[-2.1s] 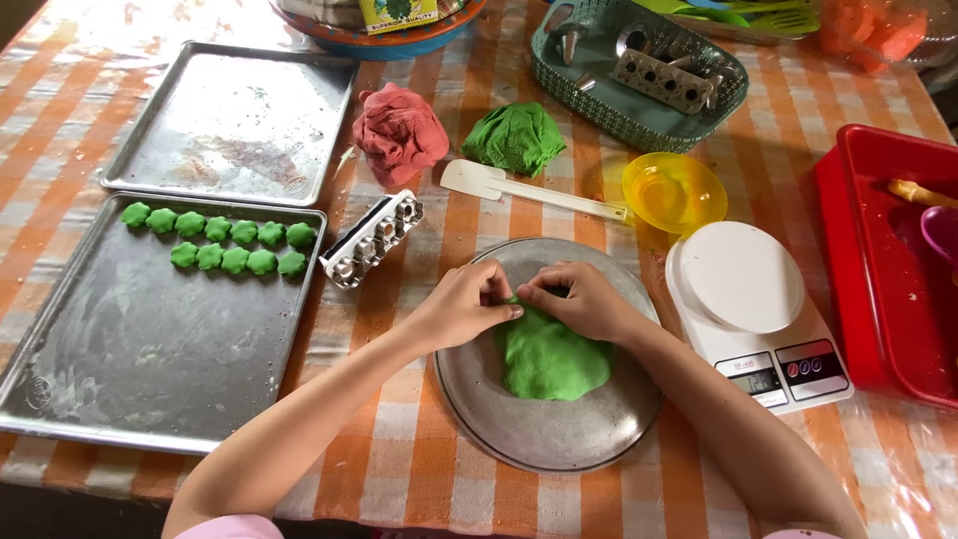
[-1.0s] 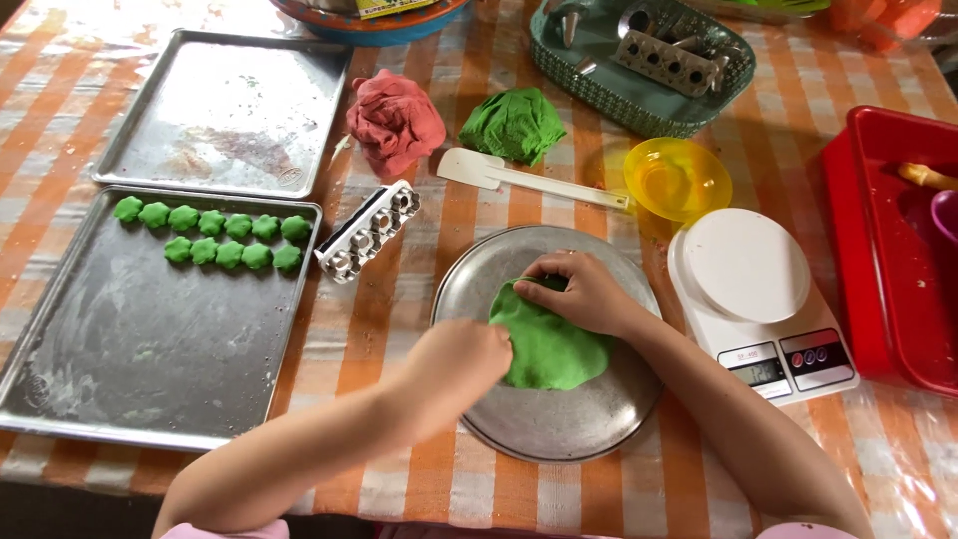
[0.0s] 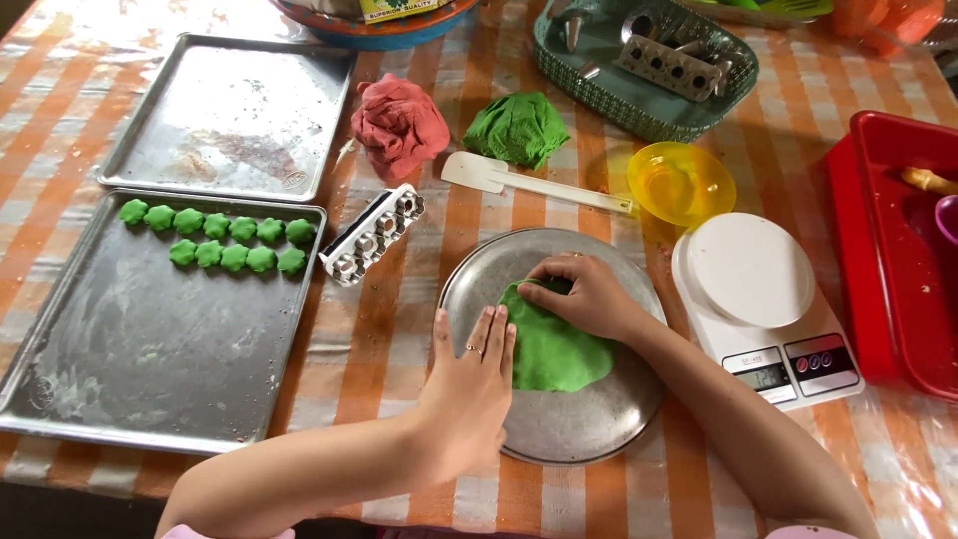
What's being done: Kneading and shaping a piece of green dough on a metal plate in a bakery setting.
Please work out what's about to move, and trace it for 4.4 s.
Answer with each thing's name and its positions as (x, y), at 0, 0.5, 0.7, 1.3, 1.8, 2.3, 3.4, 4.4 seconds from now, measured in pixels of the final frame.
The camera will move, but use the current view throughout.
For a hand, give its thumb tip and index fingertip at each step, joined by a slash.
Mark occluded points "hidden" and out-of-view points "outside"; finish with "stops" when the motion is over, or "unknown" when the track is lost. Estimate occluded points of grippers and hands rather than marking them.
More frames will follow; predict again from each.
smooth green dough piece: (554, 340) (553, 340) (553, 339) (557, 339) (559, 337) (543, 333) (544, 283) (553, 301)
round metal plate: (551, 346) (551, 346) (551, 346) (551, 346) (551, 346) (537, 344) (544, 299) (521, 322)
left hand: (505, 422)/(513, 329) (485, 381)/(511, 322) (463, 371)/(484, 363) (491, 365)/(502, 378) (513, 372)/(531, 363) (512, 390)/(547, 356) (527, 317)/(533, 305) (525, 274)/(529, 261)
right hand: (520, 289)/(523, 290) (521, 290)/(527, 292) (525, 287)/(526, 289) (527, 287)/(527, 288) (527, 287)/(527, 286) (535, 271)/(533, 247) (555, 353)/(586, 294) (586, 303)/(567, 252)

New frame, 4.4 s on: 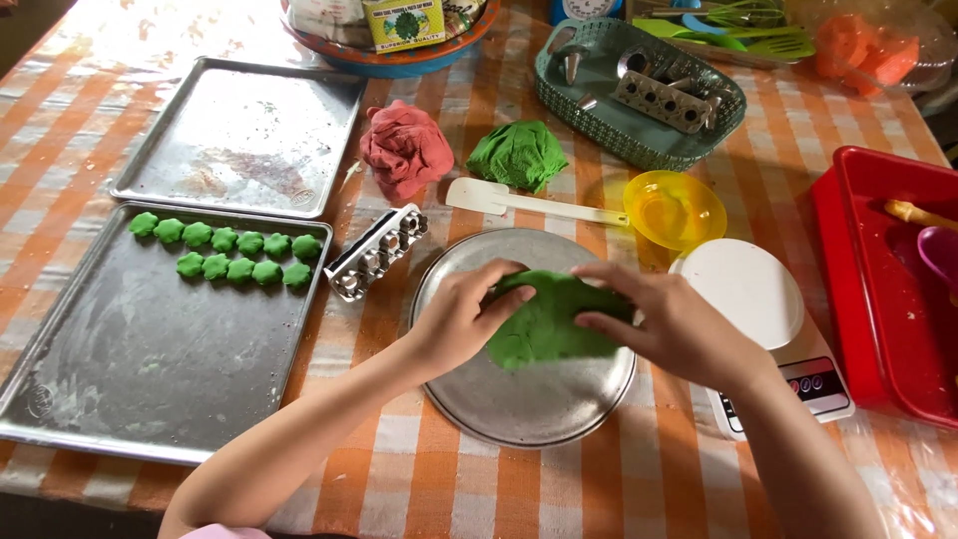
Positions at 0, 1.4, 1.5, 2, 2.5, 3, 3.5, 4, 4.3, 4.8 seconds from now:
smooth green dough piece: (554, 317) (521, 361) (519, 364) (525, 346) (532, 347) (525, 372) (523, 379) (529, 380) (529, 380) (538, 342)
round metal plate: (522, 338) (503, 395) (502, 391) (513, 372) (513, 372) (502, 401) (506, 406) (506, 406) (506, 406) (522, 370)
left hand: (528, 291)/(531, 279) (526, 420)/(516, 318) (516, 449)/(514, 321) (530, 434)/(522, 301) (536, 365)/(518, 304) (523, 389)/(517, 319) (519, 355)/(518, 329) (528, 334)/(515, 334) (519, 330)/(502, 333) (528, 311)/(529, 281)
right hand: (586, 321)/(568, 271) (508, 408)/(512, 318) (497, 426)/(509, 317) (495, 409)/(529, 303) (530, 363)/(533, 292) (523, 372)/(516, 310) (518, 338)/(529, 336) (529, 317)/(552, 337) (524, 313)/(559, 336) (542, 301)/(545, 259)

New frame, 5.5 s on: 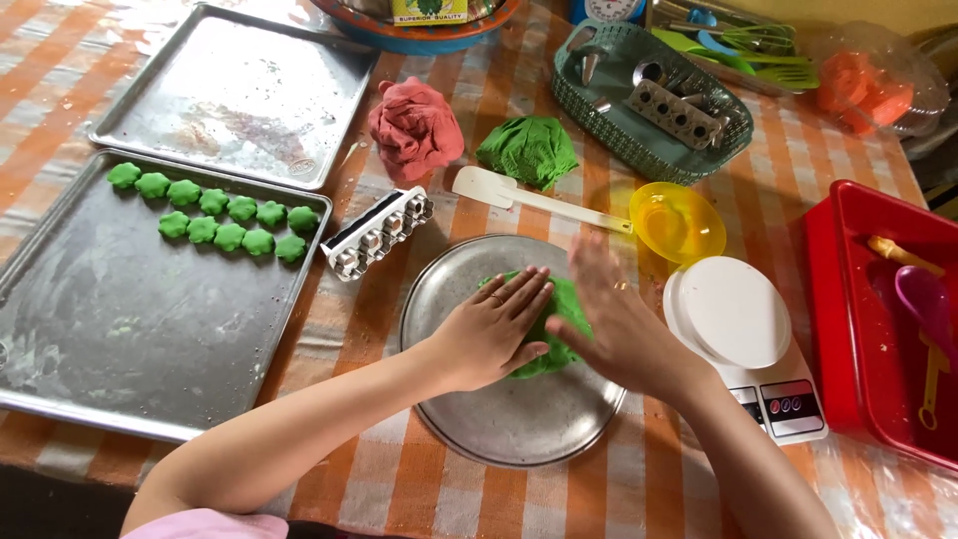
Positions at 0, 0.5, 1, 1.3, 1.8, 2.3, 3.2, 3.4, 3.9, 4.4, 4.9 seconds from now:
smooth green dough piece: (537, 323) (532, 314) (532, 314) (532, 313) (524, 305) (527, 302) stops
left hand: (547, 348)/(549, 288) (536, 340)/(545, 281) (516, 366)/(513, 257) (517, 366)/(516, 256) (518, 366)/(513, 341) (522, 347)/(513, 338) (516, 344)/(502, 334) (500, 355)/(507, 331) (509, 332)/(515, 326) (508, 351)/(515, 327) (510, 354)/(516, 324)
right hand: (543, 327)/(570, 250) (501, 420)/(549, 311) (570, 370)/(552, 290) (560, 368)/(554, 287) (557, 356)/(555, 326) (542, 351)/(550, 322) (541, 335)/(541, 327) (538, 339)/(538, 329) (557, 342)/(552, 319) (545, 350)/(556, 328) (548, 337)/(548, 325)

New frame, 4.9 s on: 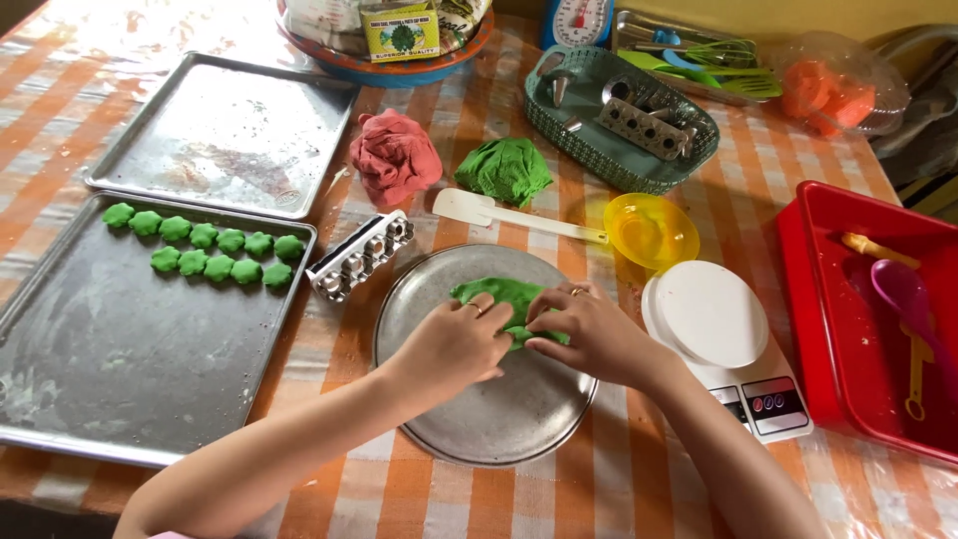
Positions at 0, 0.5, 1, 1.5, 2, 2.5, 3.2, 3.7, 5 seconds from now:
left hand: (493, 368)/(496, 337) (477, 337)/(485, 341) (510, 355)/(503, 336) (511, 345)/(494, 328) (509, 339)/(498, 325) (492, 351)/(488, 324) (506, 344)/(506, 321) (511, 340)/(502, 321) (505, 325)/(507, 314)
right hand: (528, 348)/(528, 337) (514, 345)/(516, 324) (525, 351)/(517, 333) (527, 356)/(529, 329) (524, 348)/(527, 319) (532, 341)/(537, 331) (531, 329)/(524, 317) (526, 330)/(524, 321) (518, 313)/(513, 299)

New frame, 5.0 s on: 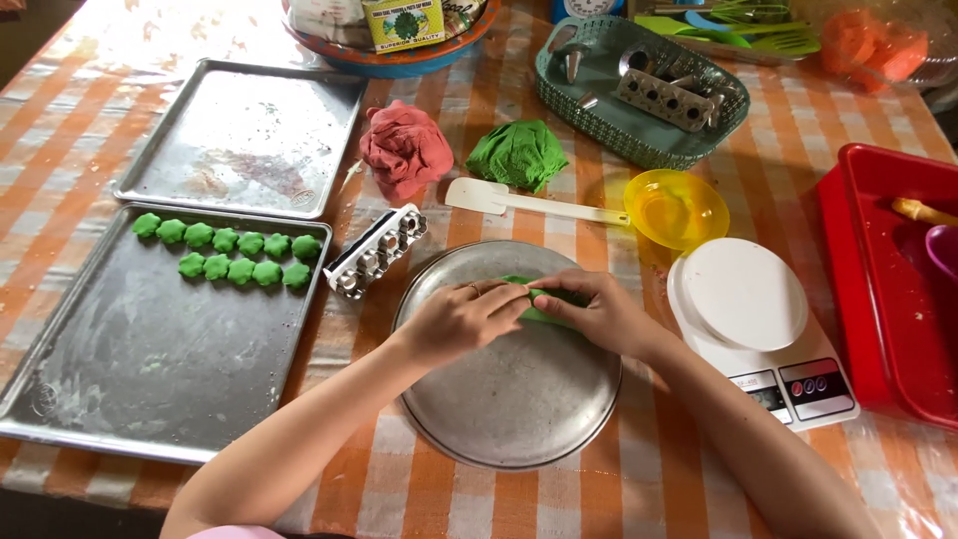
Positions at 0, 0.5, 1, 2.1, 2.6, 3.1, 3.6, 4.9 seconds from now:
smooth green dough piece: (528, 299) (519, 290) (517, 300) (523, 305) (523, 300) (524, 290) (521, 293) (507, 351)
round metal plate: (507, 353) (507, 353) (507, 353) (507, 353) (507, 353) (507, 353) (507, 353) (492, 400)
left hand: (519, 315)/(519, 304) (511, 304)/(509, 292) (509, 307)/(508, 289) (510, 304)/(506, 295) (512, 309)/(509, 284) (512, 325)/(512, 274) (499, 312)/(507, 277) (503, 348)/(487, 331)
right hand: (529, 303)/(525, 288) (527, 314)/(529, 281) (529, 308)/(528, 293) (532, 319)/(530, 287) (530, 314)/(532, 288) (526, 322)/(535, 266) (528, 318)/(531, 274) (516, 343)/(520, 331)

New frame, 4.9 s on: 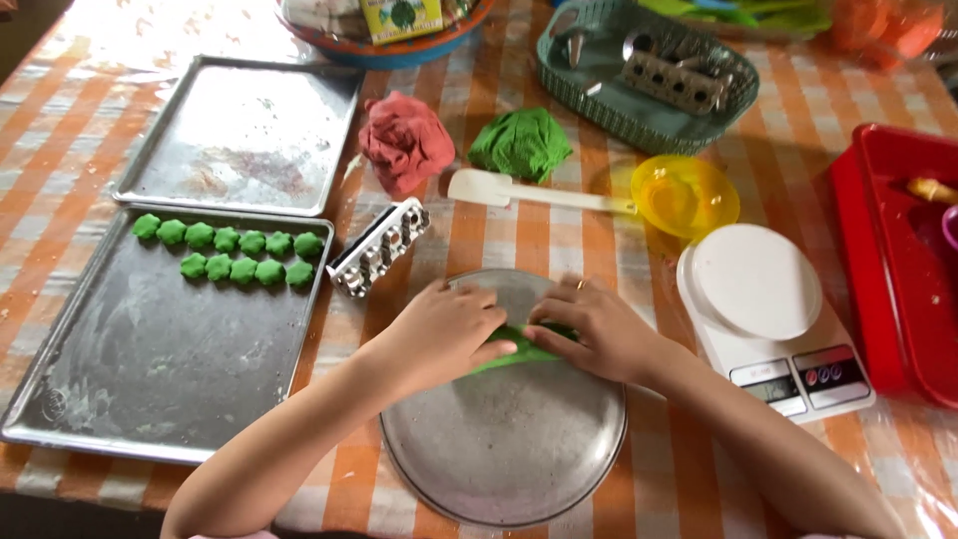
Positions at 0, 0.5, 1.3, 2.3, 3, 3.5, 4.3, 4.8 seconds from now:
smooth green dough piece: (516, 346) (511, 328) (521, 327) (520, 332) (519, 332) (533, 328) (511, 355) (512, 351)
round metal plate: (503, 397) (503, 397) (503, 397) (503, 397) (503, 397) (501, 379) stops
left hand: (512, 344)/(495, 326) (497, 350)/(495, 298) (504, 346)/(489, 337) (514, 361)/(503, 313) (448, 358)/(443, 356) (532, 383)/(534, 320) (519, 451)/(515, 392) (534, 417)/(526, 402)
right hand: (525, 337)/(528, 325) (515, 347)/(521, 316) (524, 344)/(535, 323) (541, 351)/(538, 323) (549, 352)/(546, 316) (544, 377)/(552, 333) (549, 416)/(529, 420) (585, 397)/(580, 412)

